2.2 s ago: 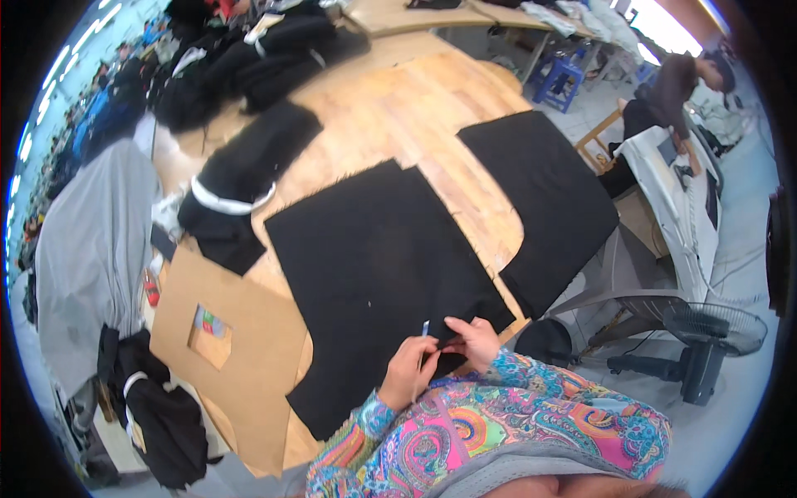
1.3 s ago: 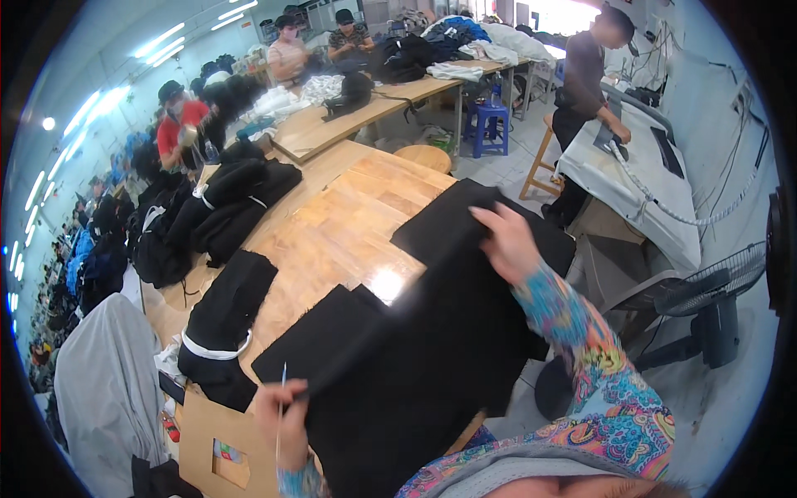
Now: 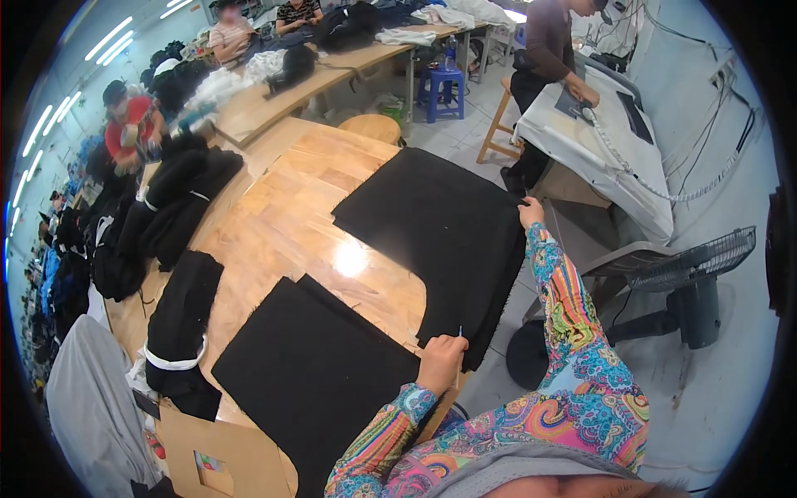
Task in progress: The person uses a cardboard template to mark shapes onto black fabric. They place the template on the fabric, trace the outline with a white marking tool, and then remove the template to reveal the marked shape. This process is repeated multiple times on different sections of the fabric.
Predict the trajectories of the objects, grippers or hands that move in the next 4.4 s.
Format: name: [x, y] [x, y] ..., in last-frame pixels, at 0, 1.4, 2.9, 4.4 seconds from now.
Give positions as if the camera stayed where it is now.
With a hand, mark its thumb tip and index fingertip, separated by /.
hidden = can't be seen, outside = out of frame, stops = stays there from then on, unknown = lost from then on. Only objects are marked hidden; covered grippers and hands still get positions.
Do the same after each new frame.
black fabric panel: [455, 237] [443, 256] stops
thin white and blue marking pen: [460, 341] outside [336, 497] outside
left hand: [460, 349]/[462, 348] outside outside outside

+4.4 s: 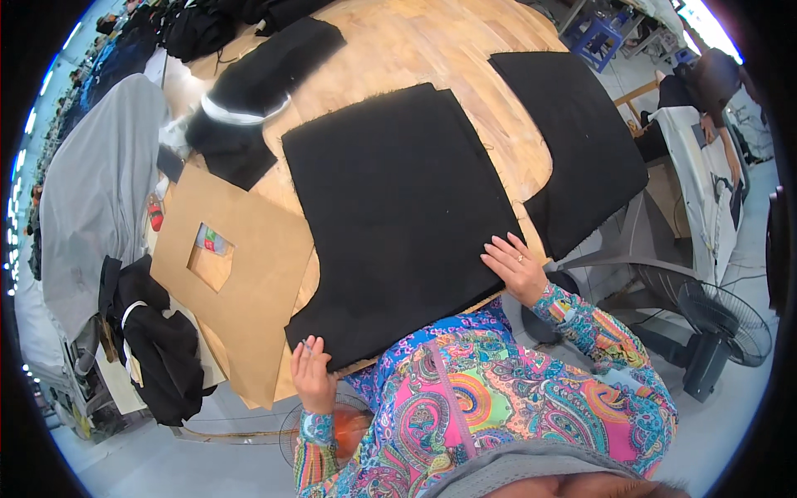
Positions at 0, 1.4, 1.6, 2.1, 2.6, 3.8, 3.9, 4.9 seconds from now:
thin white and blue marking pen: [306, 349] [316, 317] [316, 316] [315, 315] [316, 318] [357, 242] [387, 190] hidden
left hand: [319, 364]/[326, 361] [344, 330]/[336, 326] [343, 330]/[336, 325] [341, 329]/[336, 323] [343, 330]/[337, 324] [368, 239]/[367, 227] [395, 190]/[396, 181] [414, 136]/[415, 126]
right hand: [501, 271]/[487, 257] [436, 289]/[434, 264] [456, 286]/[455, 268] [459, 309]/[457, 282] [464, 292]/[465, 252] [437, 294]/[442, 250] [434, 293]/[439, 251] [429, 297]/[435, 254]

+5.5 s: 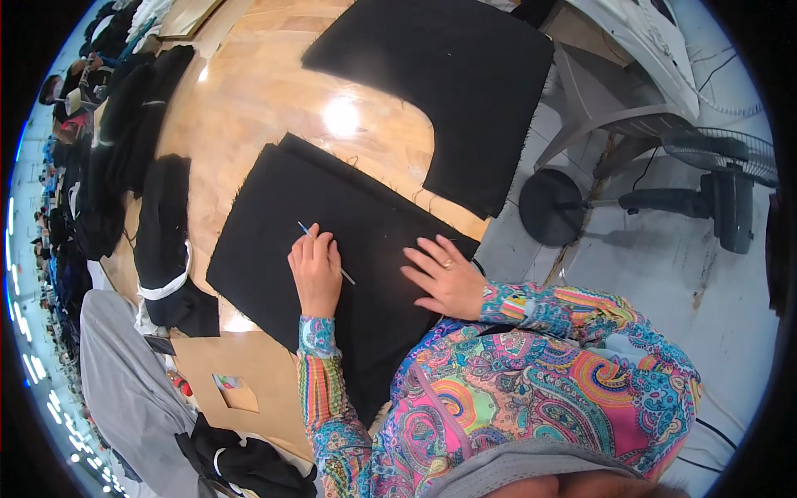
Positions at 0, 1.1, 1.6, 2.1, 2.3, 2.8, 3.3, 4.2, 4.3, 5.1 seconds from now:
brown cardboard template with pocket cutout: [247, 396] [256, 392] [260, 378] [261, 382] [262, 382] [267, 382] [173, 431] [315, 291] [318, 289] [321, 284]
thin white and blue marking pen: [326, 253] [233, 415] [204, 376] [195, 376] [219, 421] hidden hidden [234, 319] [235, 316] [231, 313]
left hand: [335, 245]/[331, 237] [229, 404]/[228, 412] [207, 366]/[200, 373] [203, 368]/[196, 378] [220, 402]/[216, 413] [229, 412]/[226, 417] outside [234, 302]/[230, 308] [235, 298]/[231, 304] [235, 297]/[231, 299]
right hand: [421, 303]/[407, 274] [431, 303]/[411, 286] [481, 271]/[481, 233] [440, 308]/[421, 281] [447, 307]/[428, 280] unknown

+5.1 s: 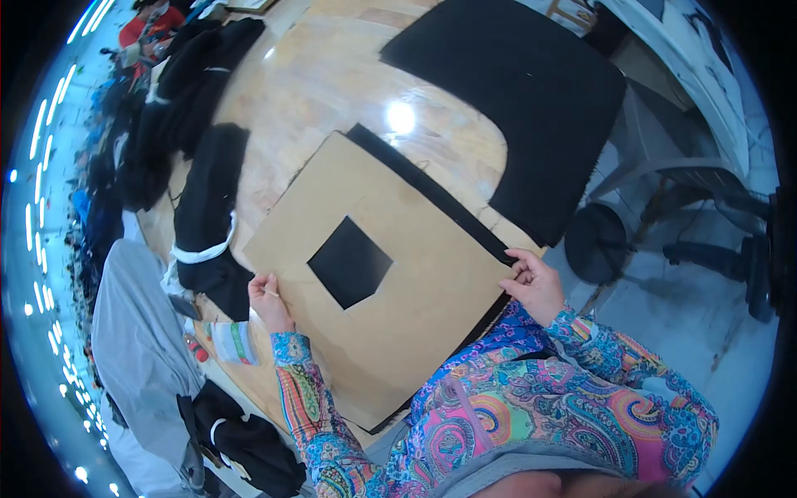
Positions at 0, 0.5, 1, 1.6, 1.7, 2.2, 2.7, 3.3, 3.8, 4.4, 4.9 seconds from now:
thin white and blue marking pen: [265, 290] [263, 290] [264, 289] [268, 287] [268, 289] [270, 286] [273, 284] [305, 284] [324, 242] [332, 233] [290, 275]
left hand: [272, 275]/[267, 277] [269, 275]/[265, 278] [269, 274]/[266, 278] [273, 273]/[270, 276] [273, 273]/[270, 275] [275, 271]/[273, 277] [281, 270]/[277, 273] [314, 272]/[301, 268] [337, 221]/[337, 217] [345, 217]/[345, 217] [304, 262]/[304, 259]
right hand: [505, 284]/[507, 255] [476, 337]/[459, 292] [477, 335]/[459, 290] [478, 332]/[461, 287] [478, 332]/[462, 287] [466, 285]/[453, 273] [415, 240]/[390, 226] [435, 247]/[385, 224] [407, 241]/[377, 224] [408, 241]/[376, 224] [422, 235]/[377, 222]

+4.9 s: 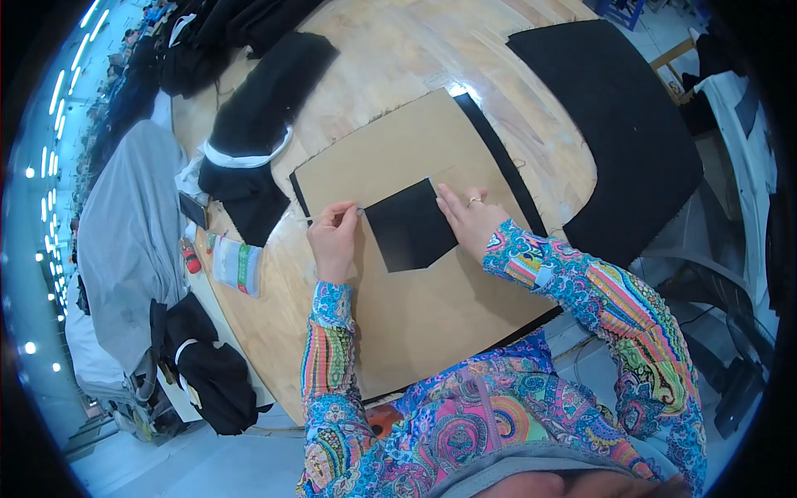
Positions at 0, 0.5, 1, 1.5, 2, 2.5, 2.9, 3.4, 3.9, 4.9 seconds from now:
thin white and blue marking pen: [334, 215] [340, 221] [334, 218] [343, 221] [342, 222] [365, 269] [370, 285] [396, 275] [398, 277] [391, 275]
left hand: [354, 208]/[354, 205] [359, 209]/[358, 206] [353, 210]/[353, 207] [360, 209]/[358, 206] [359, 211]/[357, 208] [378, 256]/[377, 252] [384, 273]/[383, 268] [413, 269]/[413, 265] stops

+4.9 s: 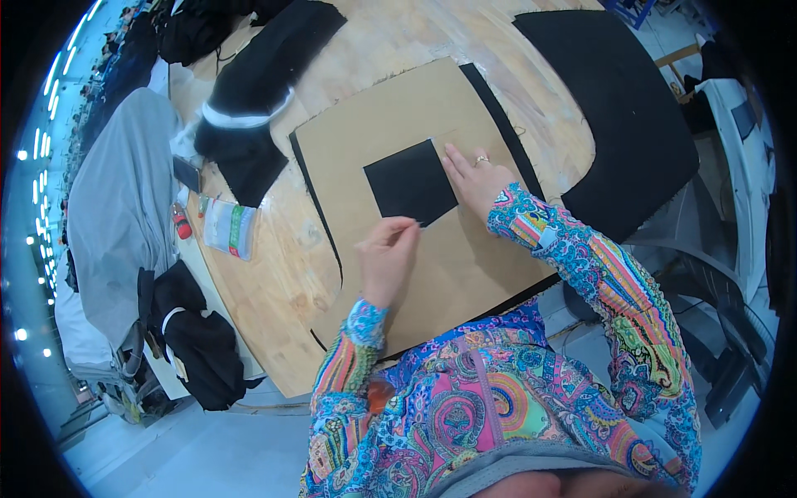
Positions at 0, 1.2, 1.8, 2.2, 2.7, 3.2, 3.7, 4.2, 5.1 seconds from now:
thin white and blue marking pen: [387, 237] [399, 247] [393, 189] [420, 195] [400, 169] [403, 154] [428, 194] [397, 161] [436, 208]
left hand: [412, 228]/[412, 224] [417, 236]/[417, 232] [418, 189]/[417, 186] [443, 202]/[443, 198] [427, 164]/[426, 162] [421, 143]/[419, 141] [444, 189]/[443, 185] [418, 152]/[416, 150] [449, 204]/[449, 200]

